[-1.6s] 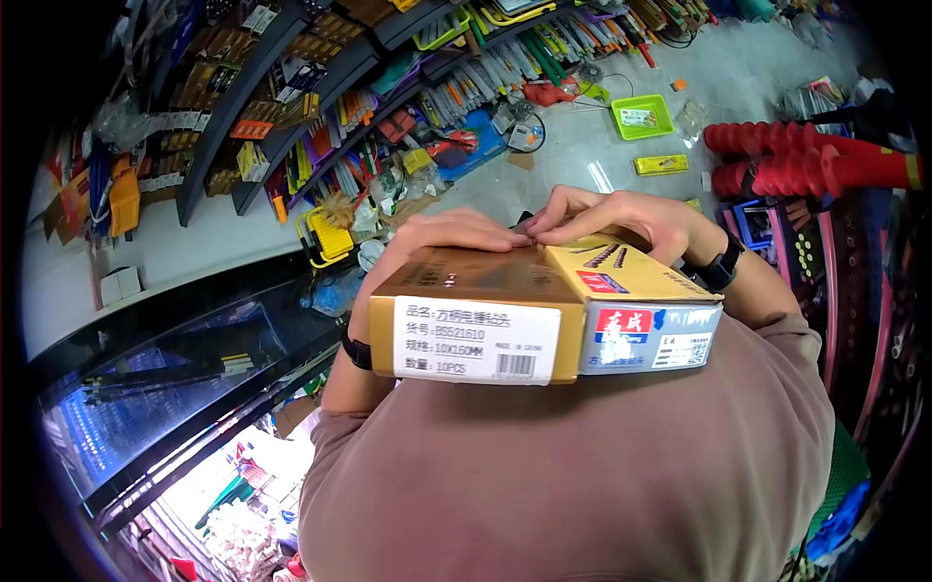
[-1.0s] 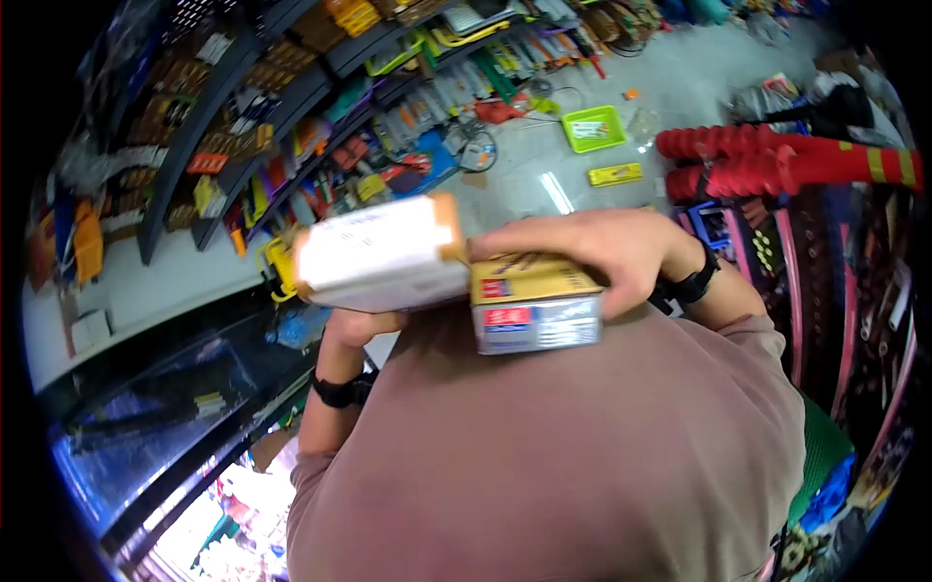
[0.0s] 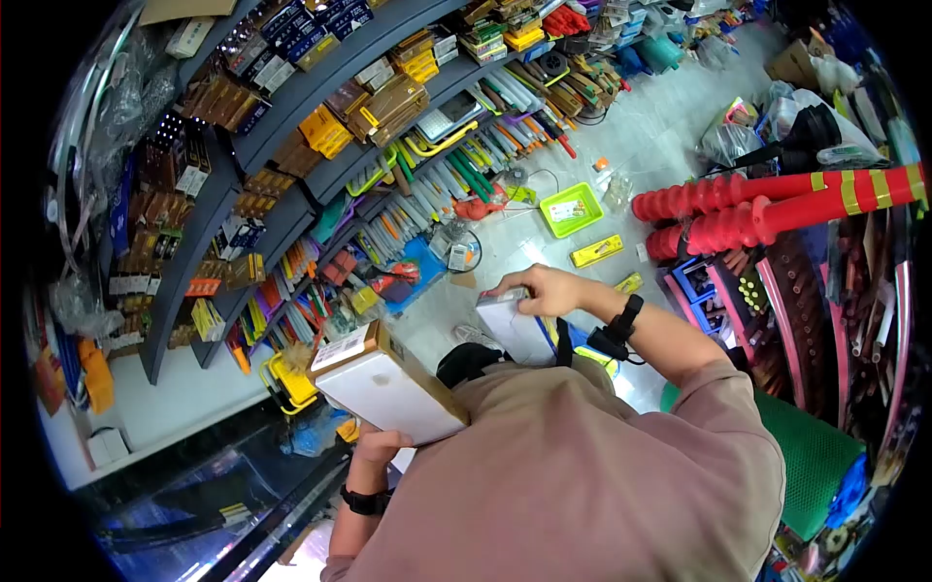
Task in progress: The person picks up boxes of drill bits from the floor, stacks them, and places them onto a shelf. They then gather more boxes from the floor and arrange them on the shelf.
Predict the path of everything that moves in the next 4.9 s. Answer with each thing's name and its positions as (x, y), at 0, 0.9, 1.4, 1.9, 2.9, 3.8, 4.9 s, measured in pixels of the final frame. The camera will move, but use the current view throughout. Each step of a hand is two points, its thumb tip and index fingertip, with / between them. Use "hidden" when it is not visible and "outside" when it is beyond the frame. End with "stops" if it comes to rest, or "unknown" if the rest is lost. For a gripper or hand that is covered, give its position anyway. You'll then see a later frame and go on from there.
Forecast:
gold-brown drill bit box with white label: (386, 386) (461, 289) (431, 269) (392, 257) (400, 273) (438, 224) (390, 115)
pale yellow DongCheng drill bit box: (517, 326) (538, 220) (463, 55) (459, 61) (452, 73) stops
left hand: (403, 440)/(399, 378) (455, 317)/(463, 286) (450, 299)/(443, 270) (414, 274)/(401, 258) (390, 266)/(378, 246) (432, 228)/(423, 207) (375, 118)/(356, 102)
right hand: (522, 312)/(497, 296) (553, 229)/(527, 212) (463, 85)/(447, 67) (452, 88)/(459, 60) (440, 83)/(461, 77) (450, 124)/(441, 148) (409, 104)/(401, 90)

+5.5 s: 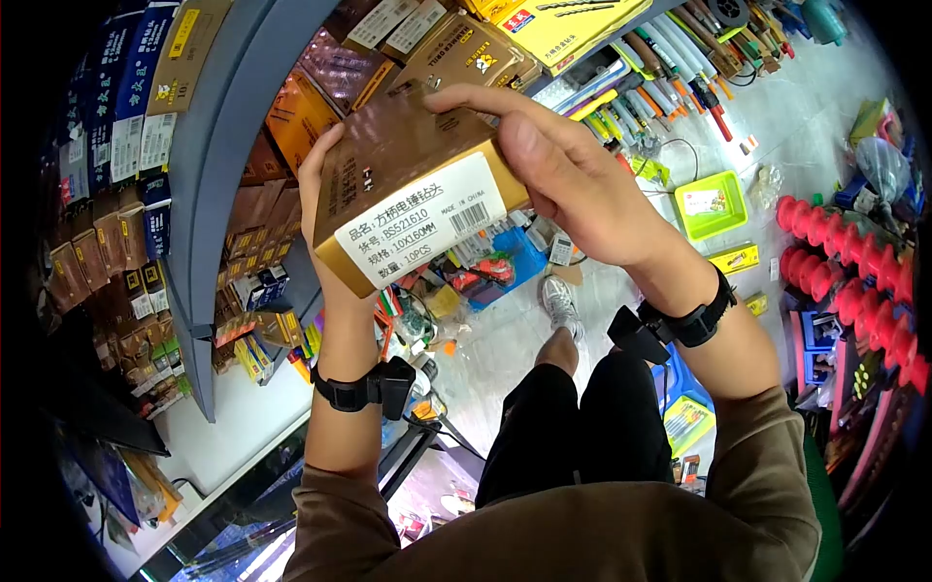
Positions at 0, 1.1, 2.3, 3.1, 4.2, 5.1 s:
gold-brown drill bit box with white label: (415, 189) (367, 29) (411, 21) hidden hidden hidden
left hand: (404, 176)/(339, 122) (336, 41)/(336, 41) (442, 27)/(383, 33) outside outside (630, 529)/(631, 534)
right hand: (501, 119)/(434, 114) (411, 33)/(432, 3) (721, 245)/(750, 157) outside outside (562, 524)/(559, 521)

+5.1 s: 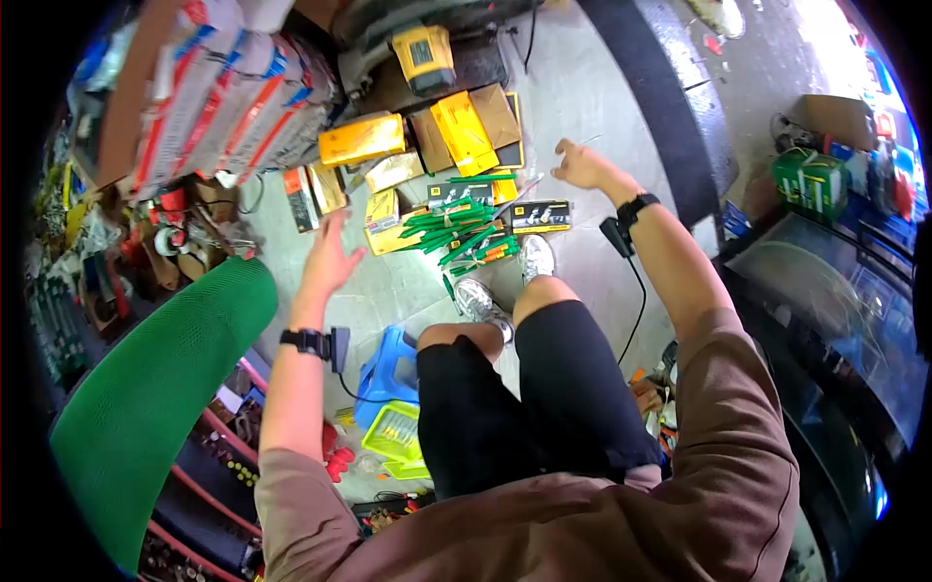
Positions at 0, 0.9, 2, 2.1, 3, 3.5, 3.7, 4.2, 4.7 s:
bright yellow H.N.L hammer drill box: (363, 140) (377, 139) outside outside hidden hidden outside outside outside
brown drill bit box with yellow stripe and label: (495, 115) (493, 108) hidden hidden hidden hidden outside outside outside
left hand: (361, 246)/(346, 208) (369, 161)/(366, 130) outside outside unknown
right hand: (553, 171)/(558, 154) (496, 140)/(510, 101) unknown

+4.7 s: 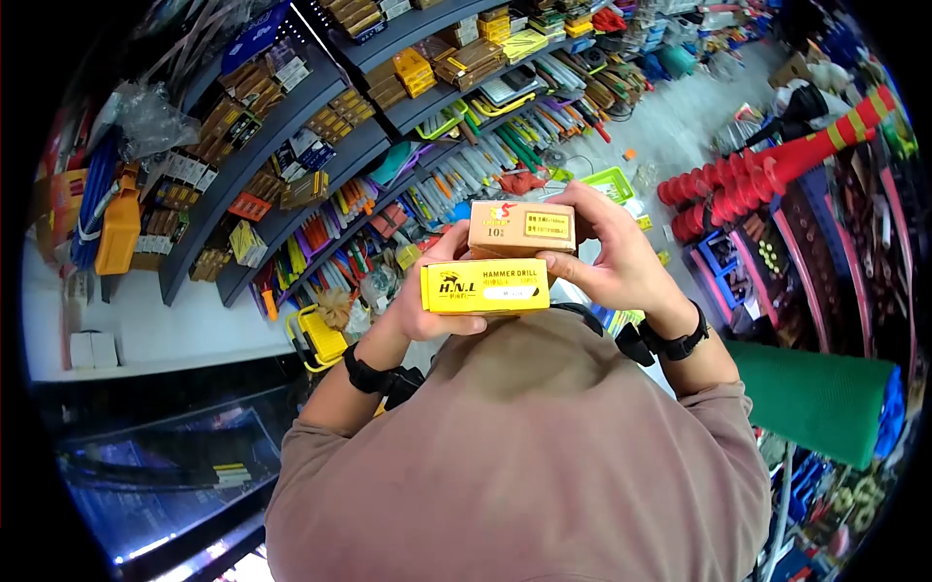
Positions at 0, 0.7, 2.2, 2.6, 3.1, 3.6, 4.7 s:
bright yellow H.N.L hammer drill box: (485, 285) (555, 241) (497, 127) (463, 48) (416, 71) stops
brown drill bit box with yellow stripe and label: (521, 228) (569, 162) (399, 122) (368, 151) (391, 168) (410, 231) (358, 136)
left hand: (485, 321)/(501, 224) (581, 227)/(575, 199) (411, 141)/(407, 124) (378, 163)/(369, 151) (396, 183)/(396, 168) (403, 247)/(398, 235) (361, 153)/(352, 141)
right hand: (539, 255)/(547, 210) (594, 184)/(580, 136) (521, 113)/(530, 107) (469, 58)/(489, 43) (408, 76)/(434, 56) (409, 71)/(431, 46) (369, 130)/(362, 116)

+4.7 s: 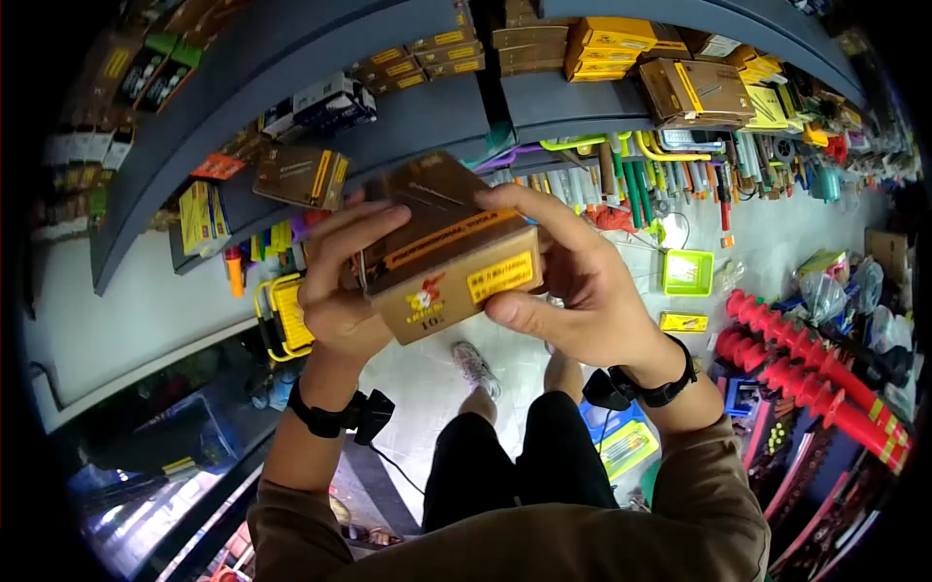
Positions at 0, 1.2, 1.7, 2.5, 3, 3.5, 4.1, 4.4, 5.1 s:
yellow and blue DongCheng drill bit box: hidden hidden hidden (554, 486) (554, 486) (554, 486) (554, 486) (554, 486) (576, 518)
black and yellow drill bit box: hidden hidden hidden (470, 482) (470, 482) (470, 482) (470, 482) (470, 482) (457, 524)
left hand: (433, 271)/(418, 236) (433, 78)/(412, 22) (517, 374)/(540, 346) outside outside outside (551, 551)/(555, 548) (538, 515)/(551, 516) (566, 541)/(568, 537)
right hand: (497, 302)/(483, 183) (517, 189)/(525, 148) (691, 528)/(700, 512) outside outside outside (462, 536)/(451, 528) (465, 493)/(449, 475) (443, 529)/(441, 520)

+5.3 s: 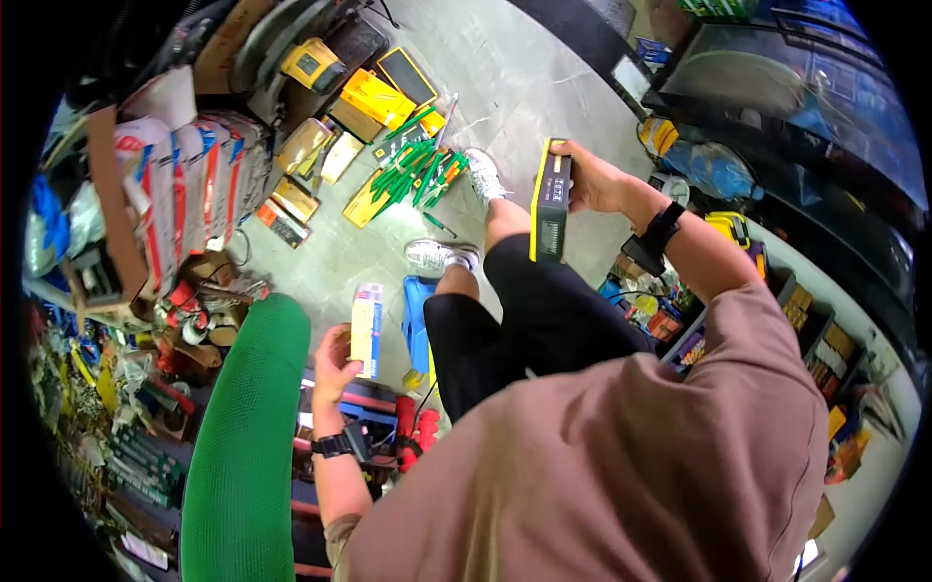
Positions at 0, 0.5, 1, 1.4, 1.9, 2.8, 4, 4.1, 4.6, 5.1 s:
yellow and blue DongCheng drill bit box: (367, 330) (375, 495) (433, 552) (612, 502) (714, 475) (723, 493) (772, 429) (787, 416) (814, 360) (807, 330)
black and yellow drill bit box: (550, 201) (535, 524) outside (755, 568) hidden (762, 517) (784, 467) (800, 454) (825, 382) (804, 340)
left hand: (360, 360)/(350, 323) outside/(365, 550) outside outside (748, 557)/outside (744, 518)/(715, 532) (778, 461)/(771, 452) (786, 455)/(785, 449) (837, 381)/(823, 381) (823, 342)/(810, 319)
right hand: (557, 138)/(544, 159) (483, 550)/(503, 487) unknown

